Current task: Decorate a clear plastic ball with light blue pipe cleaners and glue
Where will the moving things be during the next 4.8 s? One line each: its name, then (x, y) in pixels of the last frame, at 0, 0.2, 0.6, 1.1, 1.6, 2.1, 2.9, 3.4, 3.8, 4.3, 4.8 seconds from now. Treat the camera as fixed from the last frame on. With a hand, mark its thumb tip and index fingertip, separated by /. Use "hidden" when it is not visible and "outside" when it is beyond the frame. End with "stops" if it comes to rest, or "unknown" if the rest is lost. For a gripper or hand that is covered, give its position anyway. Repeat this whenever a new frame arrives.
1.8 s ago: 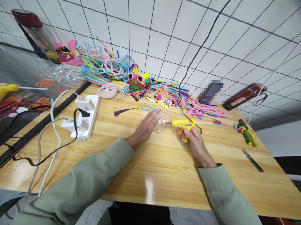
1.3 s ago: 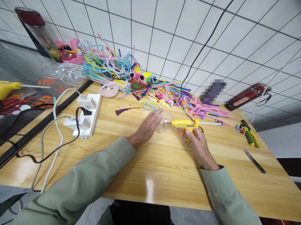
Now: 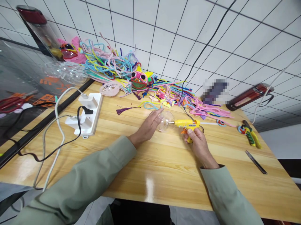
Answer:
yellow hot glue gun: (188, 124) (188, 123) (188, 124) (188, 124) (188, 124) (188, 124) (188, 123) (188, 125) (188, 123) (188, 124) (195, 121)
left hand: (162, 116)/(165, 109) (163, 117)/(165, 110) (163, 117)/(165, 109) (162, 117)/(165, 109) (163, 117)/(165, 110) (163, 117)/(165, 109) (163, 117)/(165, 109) (162, 116)/(164, 109) (166, 120)/(164, 109) (171, 134)/(164, 109) (171, 135)/(165, 110)
right hand: (188, 129)/(186, 132) (188, 128)/(186, 132) (187, 129)/(186, 132) (187, 129)/(186, 134) (188, 129)/(186, 133) (187, 129)/(186, 136) (188, 128)/(186, 132) (186, 129)/(186, 134) (187, 128)/(185, 132) (187, 128)/(185, 133) (194, 124)/(192, 130)

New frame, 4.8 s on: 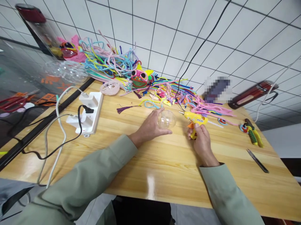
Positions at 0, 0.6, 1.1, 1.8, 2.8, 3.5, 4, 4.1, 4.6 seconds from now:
yellow hot glue gun: (196, 119) (192, 123) (186, 125) (198, 119) (204, 122) (196, 128) (200, 126) stops
left hand: (171, 134)/(165, 109) (168, 130)/(163, 107) (169, 129)/(164, 107) (168, 128)/(163, 107) (168, 127)/(163, 106) (168, 128)/(163, 106) (168, 129)/(164, 108) (168, 130)/(165, 108) (169, 123)/(164, 109)
right hand: (194, 123)/(193, 129) (193, 127)/(192, 120) (194, 129)/(188, 120) (198, 124)/(199, 123) (203, 127)/(202, 124) (205, 128)/(198, 124) (198, 127)/(196, 120) (184, 126)/(185, 117) (172, 125)/(172, 114)

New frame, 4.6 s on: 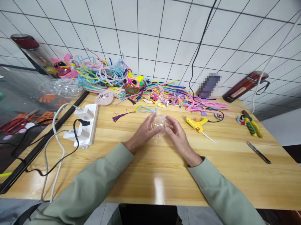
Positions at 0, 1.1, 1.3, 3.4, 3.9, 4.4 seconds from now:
tangle of pale pink pipe cleaners: (104, 72) (104, 72) (104, 72) (94, 45) (101, 57) (90, 56)
left hand: (162, 126)/(157, 112) (161, 125)/(155, 111) (164, 128)/(156, 112) (168, 130)/(160, 112) stops
right hand: (165, 127)/(165, 116) (177, 126)/(173, 117) (209, 112)/(205, 108) (85, 12)/(86, 6) (92, 35)/(106, 38) outside

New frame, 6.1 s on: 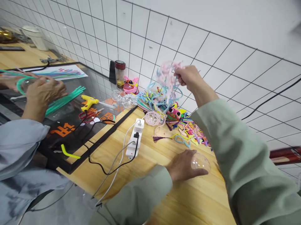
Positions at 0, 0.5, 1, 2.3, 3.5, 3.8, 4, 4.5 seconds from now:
light blue pipe cleaner: hidden (168, 97) (167, 82) (240, 175) (258, 220) outside outside outside
tangle of pale pink pipe cleaners: (167, 74) (141, 88) stops
right hand: (173, 71)/(174, 76) (172, 98)/(171, 99) (174, 85)/(172, 87) (260, 184)/(251, 184) outside outside outside/(259, 219) (236, 223)/(226, 220)

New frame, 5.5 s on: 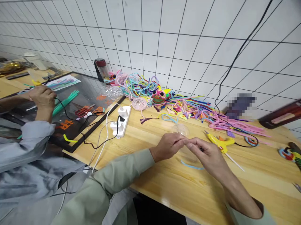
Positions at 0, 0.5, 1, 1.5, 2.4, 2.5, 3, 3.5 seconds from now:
light blue pipe cleaner: (194, 167) (196, 148) (199, 153) (209, 162) (213, 196) (203, 186) (201, 200) (205, 165)
left hand: (188, 142)/(188, 144) (178, 126)/(173, 136) (177, 126)/(172, 134) (184, 136)/(181, 141) (196, 156)/(191, 159) (196, 155)/(190, 158) (198, 163)/(189, 162) (185, 140)/(178, 123)
right hand: (186, 144)/(183, 147) (214, 168)/(207, 174) (227, 183)/(221, 189) (238, 191)/(228, 195) (204, 164)/(199, 158) (200, 160)/(195, 163) (193, 163)/(188, 162) (201, 134)/(197, 134)

